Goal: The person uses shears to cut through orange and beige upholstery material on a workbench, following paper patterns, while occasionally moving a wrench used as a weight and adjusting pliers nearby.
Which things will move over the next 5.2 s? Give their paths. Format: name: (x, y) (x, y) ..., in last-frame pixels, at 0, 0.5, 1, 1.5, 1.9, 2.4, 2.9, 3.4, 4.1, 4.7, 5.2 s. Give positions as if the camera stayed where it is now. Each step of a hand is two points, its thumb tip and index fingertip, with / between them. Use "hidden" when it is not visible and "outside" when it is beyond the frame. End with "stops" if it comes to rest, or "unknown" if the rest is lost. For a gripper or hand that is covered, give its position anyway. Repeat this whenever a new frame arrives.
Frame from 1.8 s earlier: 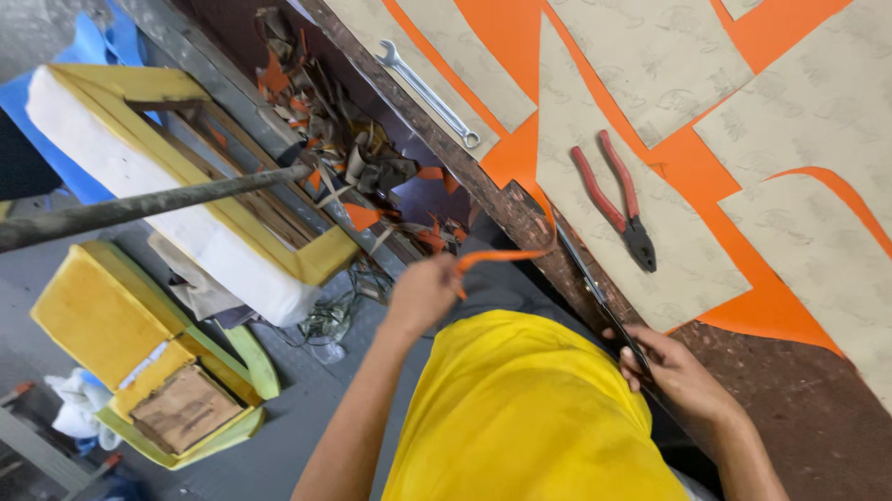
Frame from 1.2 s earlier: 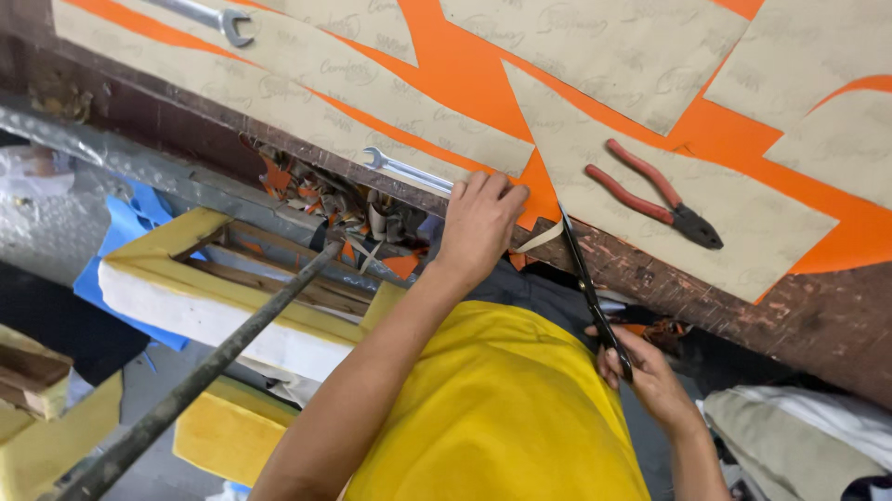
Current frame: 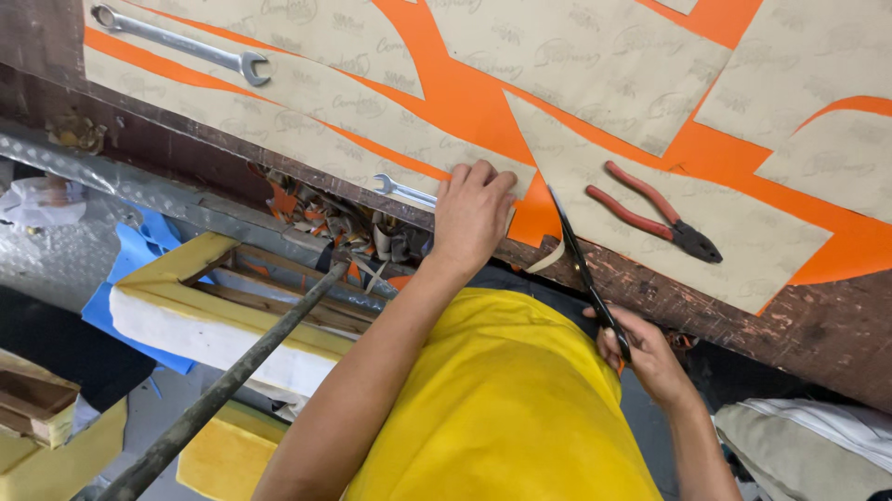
black shears: (585, 274) (581, 256) (577, 243) (567, 228) (557, 215) (550, 201) (551, 203) (552, 213) (671, 364) (654, 354) (656, 350)
left hand: (508, 198)/(511, 179) (502, 191)/(507, 185) (510, 88)/(502, 70) (492, 67)/(514, 44) (493, 67)/(513, 53) (494, 55)/(512, 48) (489, 49)/(504, 54) (490, 46)/(498, 47) (679, 232)/(718, 219) (662, 262)/(753, 213) (659, 259)/(751, 211)
right hand: (604, 332)/(587, 317) (596, 306)/(581, 293) (596, 297)/(581, 282) (586, 278)/(572, 268) (573, 263)/(561, 253) (565, 252)/(551, 244) (562, 249)/(548, 239) (580, 286)/(567, 271) (659, 414)/(634, 395) (650, 410)/(619, 383) (652, 404)/(621, 379)

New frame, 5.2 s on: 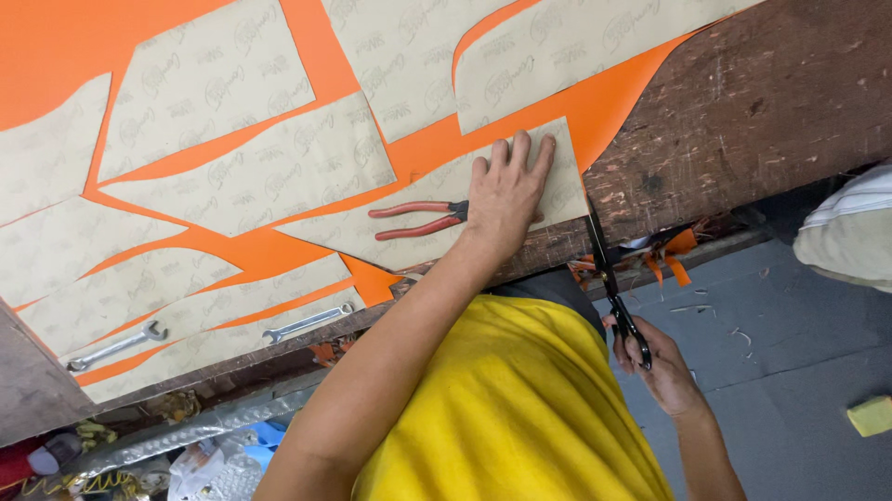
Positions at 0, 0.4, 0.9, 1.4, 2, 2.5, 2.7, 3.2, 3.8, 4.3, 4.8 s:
black shears: (609, 281) (608, 282) (603, 273) (603, 264) (602, 252) (598, 239) (598, 233) (595, 225) (640, 203) (689, 76) (694, 45)
left hand: (529, 219)/(547, 135) (529, 218)/(547, 134) (529, 218)/(548, 136) (529, 218)/(548, 137) (530, 215)/(547, 134) (528, 217)/(540, 130) (529, 216)/(540, 130) (530, 219)/(541, 134) (539, 213)/(554, 146) (559, 177)/(561, 128) (561, 164)/(559, 115)
right hand: (629, 337)/(603, 325) (626, 337)/(602, 326) (621, 331)/(599, 317) (619, 319)/(598, 303) (610, 300)/(593, 288) (607, 289)/(592, 280) (609, 283)/(589, 274) (603, 273)/(587, 263) (679, 258)/(649, 250) (779, 70)/(760, 70) (808, 15)/(772, 28)

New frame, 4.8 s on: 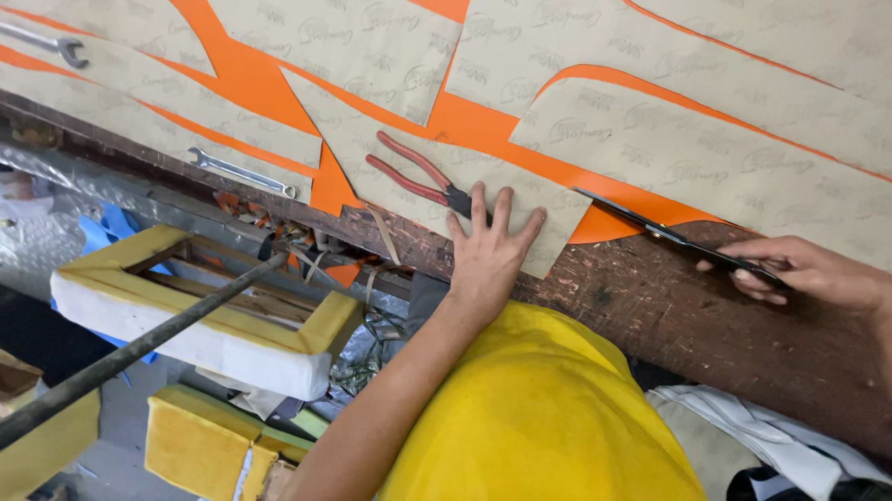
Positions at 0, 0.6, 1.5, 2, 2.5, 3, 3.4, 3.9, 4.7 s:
black shears: (666, 234) (662, 225) (636, 198) (625, 195) (615, 190) (600, 173) (584, 166) (566, 156) (543, 151)
left hand: (512, 246)/(541, 208) (517, 254)/(545, 214) (529, 254)/(538, 220) (534, 253)/(536, 221) (537, 251)/(536, 219) (537, 251)/(534, 219) (540, 247)/(533, 218) (535, 248)/(529, 219) (380, 187)/(333, 112)
right hand: (743, 280)/(717, 267) (738, 266)/(714, 241) (694, 239)/(677, 233) (689, 229)/(668, 226) (673, 220)/(652, 221) (655, 206)/(643, 201) (643, 196)/(624, 187) (622, 185)/(607, 182) (597, 182)/(585, 174)

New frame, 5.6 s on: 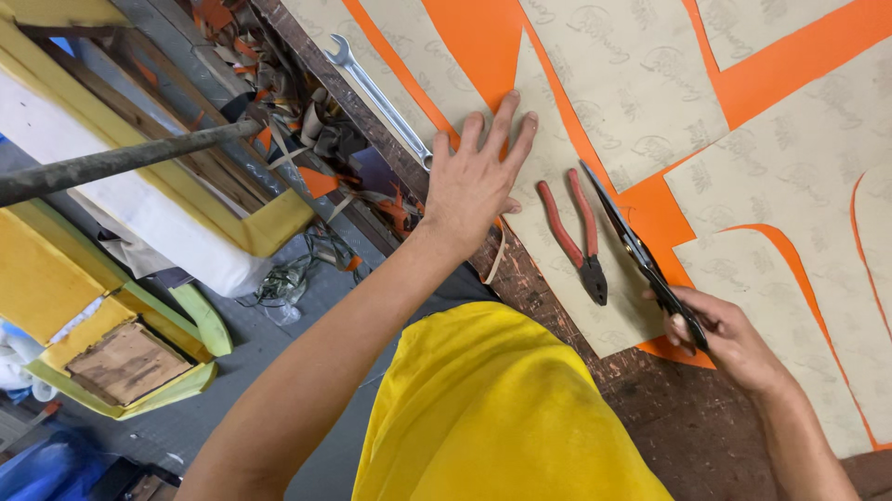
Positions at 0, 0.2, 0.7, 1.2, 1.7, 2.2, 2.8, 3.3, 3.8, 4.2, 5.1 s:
black shears: (638, 252) (636, 251) (621, 250) (605, 230) (587, 211) (580, 190) (576, 167) (579, 156) (584, 155) (678, 189) (748, 181)
left hand: (510, 215)/(530, 115) (508, 217)/(527, 117) (503, 210)/(523, 115) (505, 195)/(521, 98) (502, 161)/(511, 68) (502, 158)/(506, 62) (506, 163)/(504, 72) (508, 164)/(504, 72) (506, 165)/(506, 77) (506, 168)/(504, 90) (419, 253)/(425, 238)
right hand: (665, 320)/(648, 299) (664, 321)/(648, 298) (641, 314)/(627, 292) (627, 295)/(611, 275) (607, 276)/(593, 259) (599, 258)/(584, 242) (598, 231)/(583, 219) (604, 221)/(586, 207) (612, 224)/(597, 209) (662, 258)/(654, 244) (708, 249)/(733, 238)

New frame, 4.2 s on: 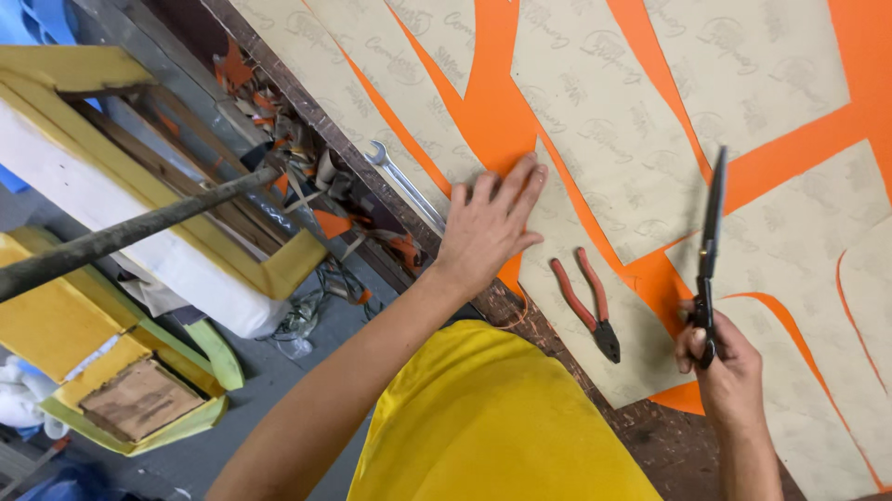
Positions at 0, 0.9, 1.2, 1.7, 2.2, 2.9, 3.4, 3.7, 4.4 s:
black shears: (707, 262) (772, 249) (639, 252) (594, 218) (650, 195) (653, 184) stops
small silver wrench: (408, 188) (408, 188) (408, 188) (408, 188) (408, 188) (369, 165) (385, 162) (401, 130) (408, 138)
left hand: (539, 240)/(539, 172) (454, 319)/(459, 304) (426, 264)/(435, 246) (376, 163)/(392, 144) (439, 301)/(465, 289) (292, 122)/(294, 85) (310, 113)/(329, 57) (302, 106)/(327, 50) (405, 235)/(422, 211)
right hand: (692, 327)/(682, 308) (733, 310)/(757, 300) (629, 315)/(624, 295) (567, 281)/(583, 266) (622, 280)/(664, 248) (392, 214)/(409, 192) (423, 196)/(426, 184) (439, 166)/(446, 157) (606, 323)/(628, 292)

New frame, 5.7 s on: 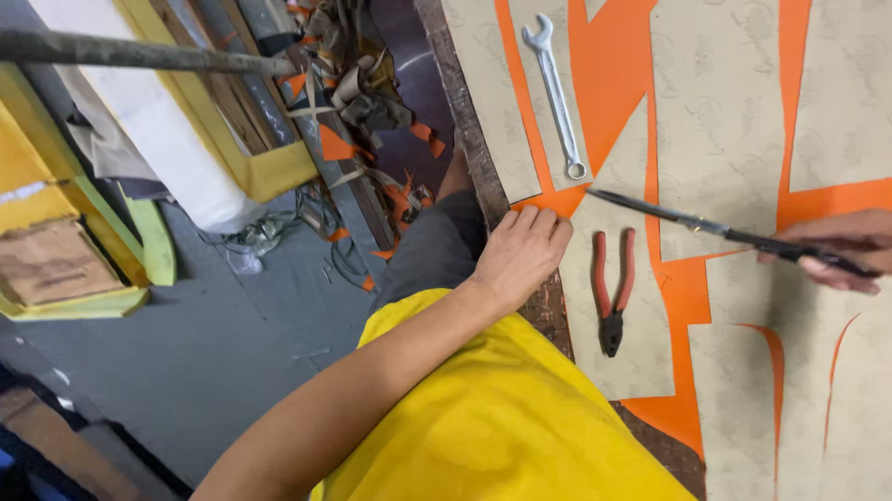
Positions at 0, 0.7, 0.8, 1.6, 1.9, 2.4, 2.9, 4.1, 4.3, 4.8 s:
black shears: (725, 232) (715, 181) (711, 180) (690, 188) (683, 189) (697, 228) (617, 304) (593, 280) (592, 272) (584, 258)
triangular orange scrap: (556, 202) (559, 209) (559, 210) (560, 212) (558, 209) (553, 222) (557, 224) (559, 233) stops
left hand: (549, 245)/(558, 226) (545, 253)/(560, 229) (546, 254)/(560, 230) (547, 255)/(562, 232) (548, 251)/(561, 228) (528, 263)/(545, 245) (535, 266)/(565, 234) (533, 270)/(547, 259) stops
right hand: (795, 268)/(773, 262) (785, 188)/(760, 179) (783, 189)/(757, 180) (785, 195)/(749, 182) (776, 191)/(739, 179) (792, 254)/(752, 231) (643, 368)/(622, 349) (605, 330)/(591, 311) (605, 331)/(594, 308) (596, 317)/(586, 299)

